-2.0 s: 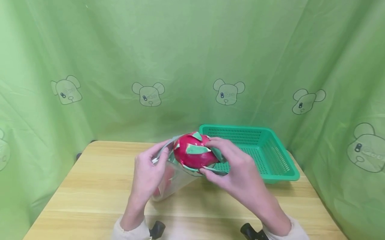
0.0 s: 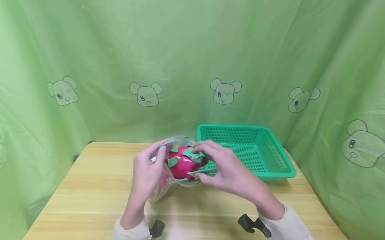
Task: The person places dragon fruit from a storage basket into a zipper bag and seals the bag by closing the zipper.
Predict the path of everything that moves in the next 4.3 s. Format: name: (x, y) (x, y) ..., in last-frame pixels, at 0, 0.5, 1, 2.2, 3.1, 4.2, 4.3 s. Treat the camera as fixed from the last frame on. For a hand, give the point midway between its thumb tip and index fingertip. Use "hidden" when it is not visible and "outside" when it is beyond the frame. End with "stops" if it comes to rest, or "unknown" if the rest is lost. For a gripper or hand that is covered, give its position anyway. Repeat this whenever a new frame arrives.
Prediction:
pink dragon fruit: (185, 163) (184, 162) (183, 162) (176, 163) (173, 168) (169, 172) (169, 173)
right hand: (203, 164) (203, 153) (196, 154) (193, 151) (189, 155) stops

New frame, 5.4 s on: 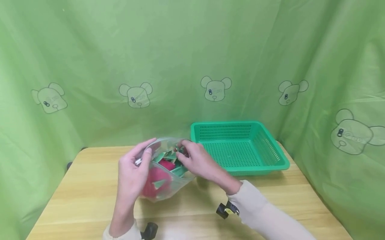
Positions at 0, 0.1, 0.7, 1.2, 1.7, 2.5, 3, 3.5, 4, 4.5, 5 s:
pink dragon fruit: (161, 175) (161, 175) (157, 177) (156, 178) (157, 179) (159, 182) (159, 181) (154, 173) (154, 169) (155, 172) (162, 182)
clear printed zipper bag: (165, 171) (164, 171) (161, 171) (162, 170) (165, 170) (162, 170) (162, 170) (158, 162) (159, 158) (161, 160) (165, 166)
left hand: (163, 145) (162, 144) (159, 143) (159, 142) (158, 142) (151, 152) (142, 159) (129, 142) (128, 128) (133, 127) (152, 153)
right hand: (185, 152) (183, 152) (177, 156) (193, 157) (213, 162) (204, 152) (205, 145) (206, 129) (208, 122) (196, 139) (195, 136)

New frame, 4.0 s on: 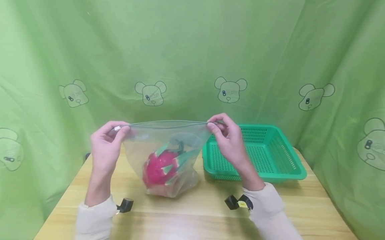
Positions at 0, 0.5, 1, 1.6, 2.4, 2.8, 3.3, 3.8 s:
pink dragon fruit: (162, 167) (162, 171) (169, 181) (168, 177) (158, 183) (158, 174) (161, 163) (154, 179)
clear printed zipper bag: (167, 157) (169, 159) (172, 165) (172, 163) (164, 171) (163, 163) (164, 153) (160, 168)
left hand: (139, 126) (144, 125) (161, 151) (163, 151) (153, 152) (148, 145) (148, 141) (152, 155)
right hand: (218, 124) (205, 140) (205, 138) (210, 138) (200, 156) (198, 148) (197, 144) (192, 162)

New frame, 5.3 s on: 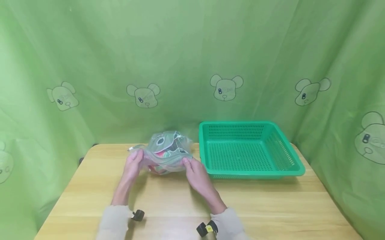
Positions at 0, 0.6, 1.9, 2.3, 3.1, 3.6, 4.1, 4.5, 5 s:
pink dragon fruit: (161, 159) (158, 159) (161, 170) stops
clear printed zipper bag: (165, 154) (166, 155) (168, 178) stops
left hand: (156, 151) (147, 168) (148, 189) (142, 198) (140, 201) stops
right hand: (192, 161) (194, 168) (203, 211) (206, 224) (179, 216) (147, 227) (140, 217) (141, 210) (139, 207)

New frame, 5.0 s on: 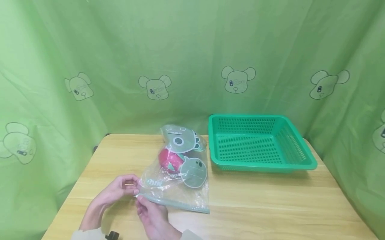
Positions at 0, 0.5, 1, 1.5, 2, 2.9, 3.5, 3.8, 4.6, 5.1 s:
right hand: (151, 193) (151, 193) (155, 193) (159, 195) (159, 195) (167, 198) (174, 199) (178, 199) (188, 199) (194, 198)

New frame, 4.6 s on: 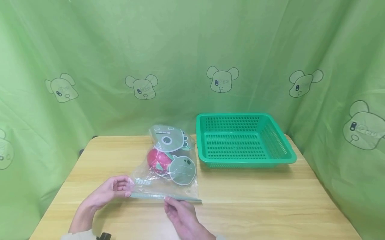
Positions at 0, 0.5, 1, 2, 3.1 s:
right hand: (177, 197) (183, 196) (186, 195) (197, 195) (209, 194)

